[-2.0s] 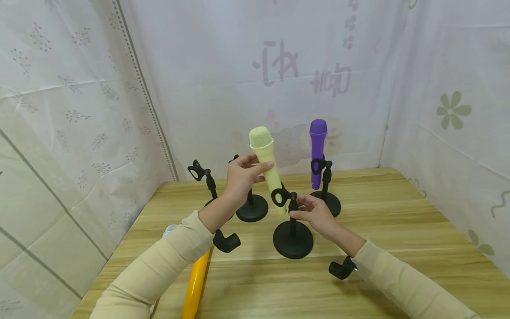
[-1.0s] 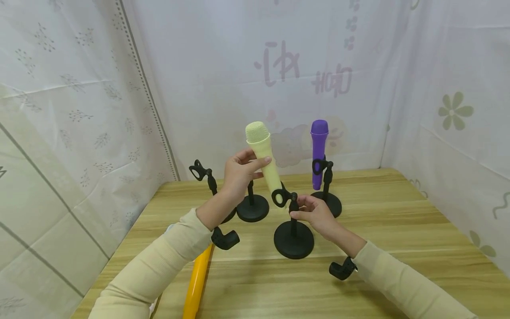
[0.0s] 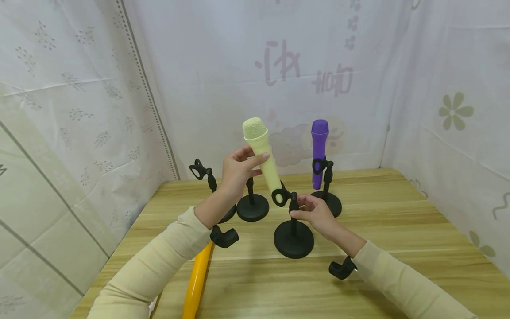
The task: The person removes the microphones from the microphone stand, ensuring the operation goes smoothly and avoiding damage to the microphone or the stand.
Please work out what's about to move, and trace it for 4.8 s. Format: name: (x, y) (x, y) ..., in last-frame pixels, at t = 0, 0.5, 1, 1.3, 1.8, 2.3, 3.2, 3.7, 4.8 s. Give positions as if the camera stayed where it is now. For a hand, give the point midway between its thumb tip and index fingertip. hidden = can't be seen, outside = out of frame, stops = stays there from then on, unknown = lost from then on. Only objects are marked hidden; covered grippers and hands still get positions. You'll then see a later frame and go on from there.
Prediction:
pale yellow microphone: (267, 162) (265, 160) (260, 157) (259, 155) (255, 153) (243, 148) (231, 160) (232, 174) (238, 211)
left hand: (259, 150) (257, 148) (250, 142) (248, 141) (241, 137) (228, 134) (217, 145) (218, 157) (230, 191)

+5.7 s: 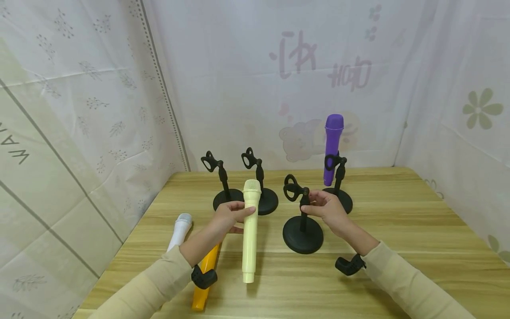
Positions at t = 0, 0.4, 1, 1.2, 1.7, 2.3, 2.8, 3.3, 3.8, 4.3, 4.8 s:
pale yellow microphone: (250, 230) (250, 240) (250, 250) (250, 251) (249, 253) (250, 257) stops
black microphone stand: (304, 214) (306, 206) (303, 193) (301, 190) (298, 184) stops
left hand: (247, 209) (247, 218) (248, 228) (248, 229) (245, 232) (247, 236) stops
right hand: (297, 204) (299, 195) (297, 181) (295, 178) (291, 172) stops

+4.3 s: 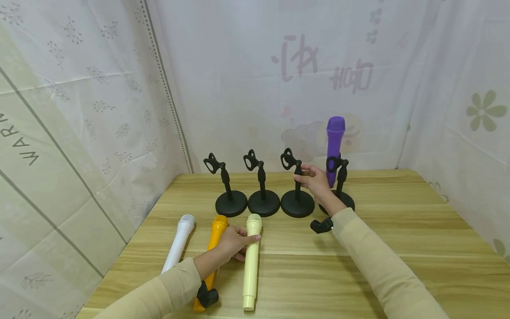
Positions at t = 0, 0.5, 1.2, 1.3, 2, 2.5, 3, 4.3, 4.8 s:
left hand: (247, 238) (249, 238) (249, 237) (248, 237) (243, 231) (248, 217) (266, 207) (313, 165) (319, 151)
right hand: (290, 172) (291, 172) (291, 172) (291, 172) (295, 175) (301, 181) (310, 188) (345, 180) (344, 173)

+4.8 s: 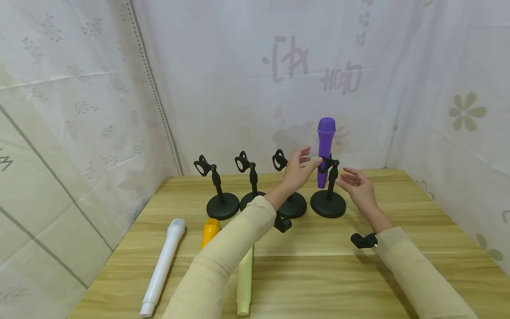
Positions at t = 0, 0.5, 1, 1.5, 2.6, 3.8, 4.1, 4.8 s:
purple microphone: (324, 152) (324, 152) (324, 152) (324, 153) (324, 152) (322, 159) (321, 163) (321, 175)
black microphone stand: (331, 184) (331, 184) (331, 184) (331, 184) (331, 184) (333, 192) (334, 197) (334, 210)
left hand: (311, 152) (317, 143) (320, 141) (321, 142) (322, 141) (319, 151) (320, 155) (319, 167)
right hand: (336, 174) (331, 170) (327, 171) (326, 171) (327, 171) (328, 182) (328, 186) (330, 200)

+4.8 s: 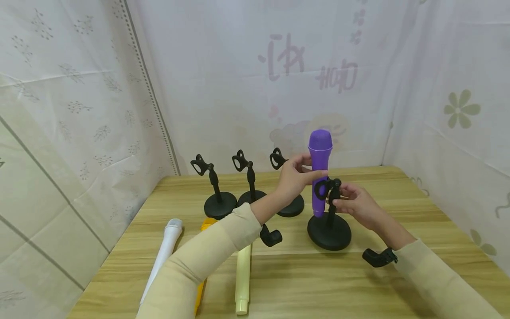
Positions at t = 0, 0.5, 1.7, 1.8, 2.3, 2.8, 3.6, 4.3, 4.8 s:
purple microphone: (320, 173) (320, 180) (322, 192) (323, 192) (323, 194) (322, 194) (321, 192) (320, 189) (319, 187)
black microphone stand: (332, 208) (333, 216) (334, 226) stops
left hand: (317, 165) (318, 173) (322, 186) (322, 187) (322, 188) (322, 188) (320, 186) (317, 183) (314, 180)
right hand: (328, 198) (329, 206) (330, 217) stops

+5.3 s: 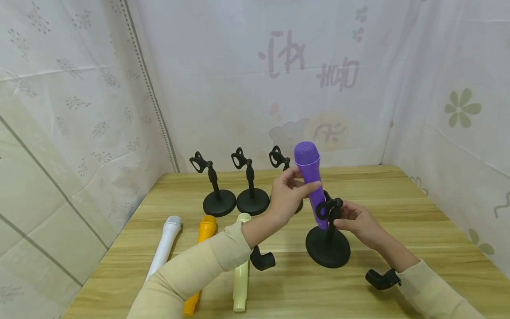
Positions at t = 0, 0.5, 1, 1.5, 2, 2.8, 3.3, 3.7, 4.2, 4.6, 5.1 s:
purple microphone: (315, 185) (312, 184) (309, 183) (305, 183) (299, 186) (291, 198) (292, 212) (292, 221) (292, 235) (293, 242) (292, 248)
black microphone stand: (331, 226) (332, 226) (332, 226) (332, 226) (332, 225) (332, 224) (335, 219) (340, 208) (341, 196) (343, 186) (342, 179)
left hand: (310, 178) (307, 176) (302, 175) (296, 174) (290, 174) (284, 183) (284, 194) (286, 203) (287, 215) (287, 221) (287, 226)
right hand: (328, 217) (328, 218) (328, 218) (329, 218) (329, 218) (329, 218) (332, 210) (337, 199) (338, 185) (340, 175) (339, 167)

